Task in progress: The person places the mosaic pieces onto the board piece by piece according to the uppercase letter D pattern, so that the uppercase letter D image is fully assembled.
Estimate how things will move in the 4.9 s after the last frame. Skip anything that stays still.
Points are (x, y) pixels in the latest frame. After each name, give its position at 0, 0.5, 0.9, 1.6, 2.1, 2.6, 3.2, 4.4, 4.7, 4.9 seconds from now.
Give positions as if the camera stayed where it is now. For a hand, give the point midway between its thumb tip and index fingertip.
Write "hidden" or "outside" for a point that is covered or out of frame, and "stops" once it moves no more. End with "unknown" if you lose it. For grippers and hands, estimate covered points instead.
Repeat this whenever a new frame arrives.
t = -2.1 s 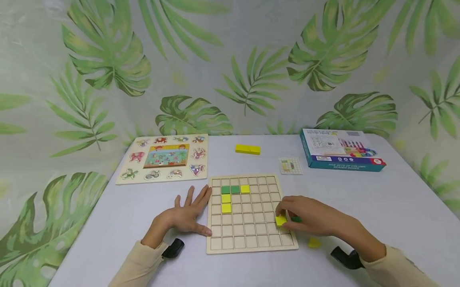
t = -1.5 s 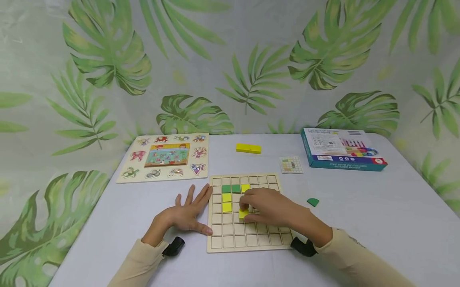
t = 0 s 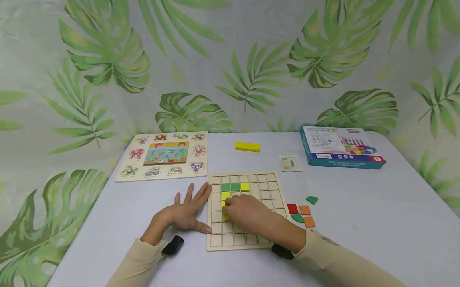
orange square tile: (305, 210) (305, 210) (305, 210) (305, 210) (305, 210) (306, 212) (307, 213) (247, 210) (237, 215) (233, 219)
right hand: (232, 215) (235, 222) (235, 223) (279, 216) (305, 215) (306, 213) (307, 213) (249, 207) (238, 212) (235, 215)

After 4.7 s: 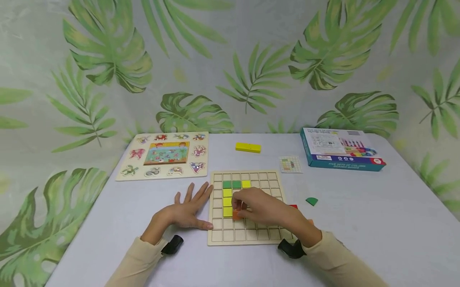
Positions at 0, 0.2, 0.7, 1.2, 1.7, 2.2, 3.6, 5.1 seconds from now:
orange square tile: (237, 215) (232, 219) (228, 222) stops
orange square tile: (310, 222) (310, 222) (310, 222) (310, 222) (310, 222) hidden (308, 222) (266, 219)
right hand: (238, 213) (235, 216) (232, 216) (230, 222) (240, 227) (278, 224) (308, 225) (266, 220)

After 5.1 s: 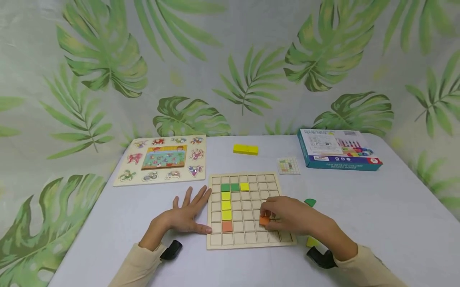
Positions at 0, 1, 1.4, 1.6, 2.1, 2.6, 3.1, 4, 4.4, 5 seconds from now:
orange square tile: (264, 221) (236, 226) stops
yellow quarter-circle tile: (312, 242) hidden hidden hidden hidden hidden (311, 240) (298, 225) (274, 218) (255, 221)
right hand: (264, 222) (238, 227) (241, 229) (244, 231) (265, 229) (288, 230) (304, 243) (298, 227) (276, 217) (256, 220)

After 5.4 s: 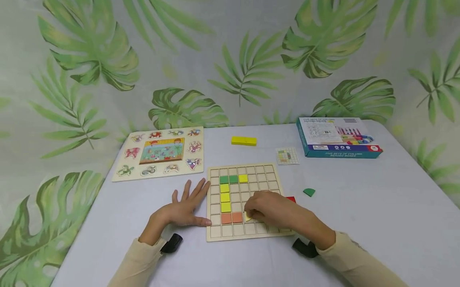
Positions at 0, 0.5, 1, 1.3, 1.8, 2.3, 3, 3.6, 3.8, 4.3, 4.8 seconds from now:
green quarter-circle tile: (295, 211) (295, 211) (295, 211) (295, 211) (295, 211) (294, 209) (293, 208) (284, 201) (274, 197) (258, 203) (262, 204)
right hand: (252, 217) (252, 221) (253, 220) (261, 212) (293, 197) (296, 212) (295, 209) (284, 199) (274, 196) (260, 204) (261, 206)

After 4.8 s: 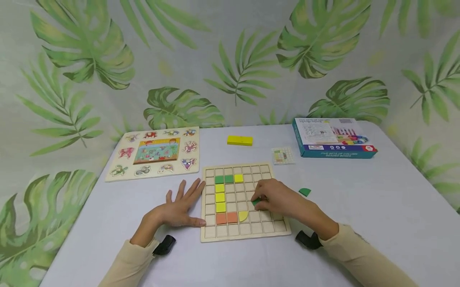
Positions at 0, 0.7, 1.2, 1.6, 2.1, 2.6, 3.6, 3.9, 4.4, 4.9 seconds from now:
red square tile: (285, 199) (285, 199) (285, 199) (285, 199) (285, 199) (285, 199) (285, 198) (273, 196) (254, 196) (250, 195)
right hand: (256, 205) (258, 208) (257, 211) (259, 215) (268, 211) (284, 208) (287, 201) (275, 199) (256, 199) (254, 199)

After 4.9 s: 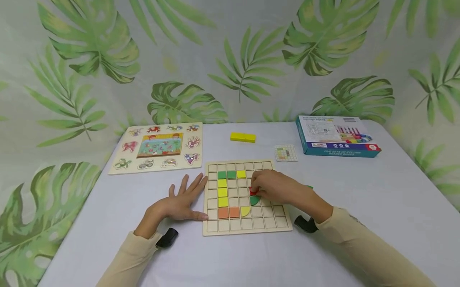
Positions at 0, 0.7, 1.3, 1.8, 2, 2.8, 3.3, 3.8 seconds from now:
green quarter-circle tile: (310, 187) (310, 187) (310, 187) (310, 187) (310, 187) (310, 187) (307, 186) (290, 186)
right hand: (257, 196) (262, 195) (263, 195) (268, 191) (282, 185) (306, 191) (306, 189) (290, 184)

